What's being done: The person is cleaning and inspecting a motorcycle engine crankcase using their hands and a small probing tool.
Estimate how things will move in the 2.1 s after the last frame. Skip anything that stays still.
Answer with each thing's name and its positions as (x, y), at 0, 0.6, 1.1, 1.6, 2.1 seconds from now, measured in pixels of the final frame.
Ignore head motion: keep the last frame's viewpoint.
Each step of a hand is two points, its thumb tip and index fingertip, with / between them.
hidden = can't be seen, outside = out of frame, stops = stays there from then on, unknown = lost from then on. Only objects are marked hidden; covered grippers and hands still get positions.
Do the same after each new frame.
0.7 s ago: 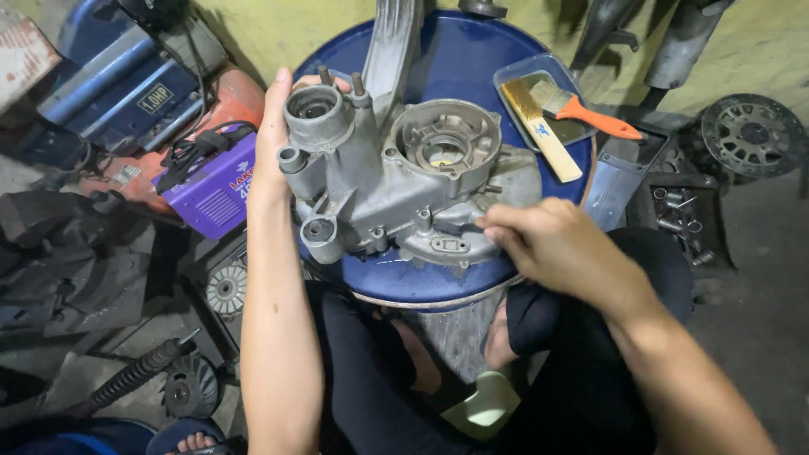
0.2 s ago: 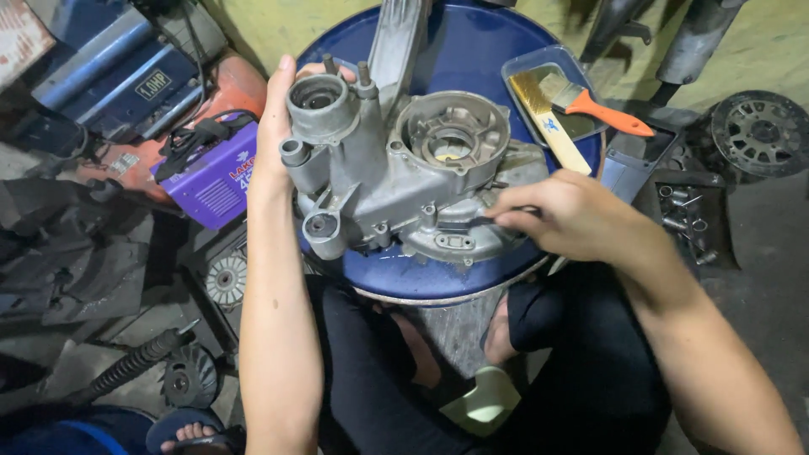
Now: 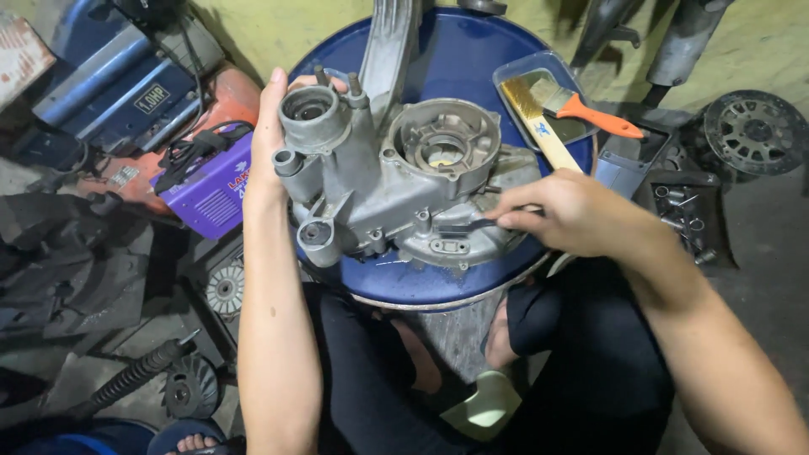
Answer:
small dark toothbrush: (478, 225) (468, 230) (456, 231) (474, 225) (472, 220)
right hand: (504, 224)/(493, 225) (494, 229)/(483, 230) (477, 227)/(469, 231) (498, 226)/(485, 226) (499, 216)/(487, 212)

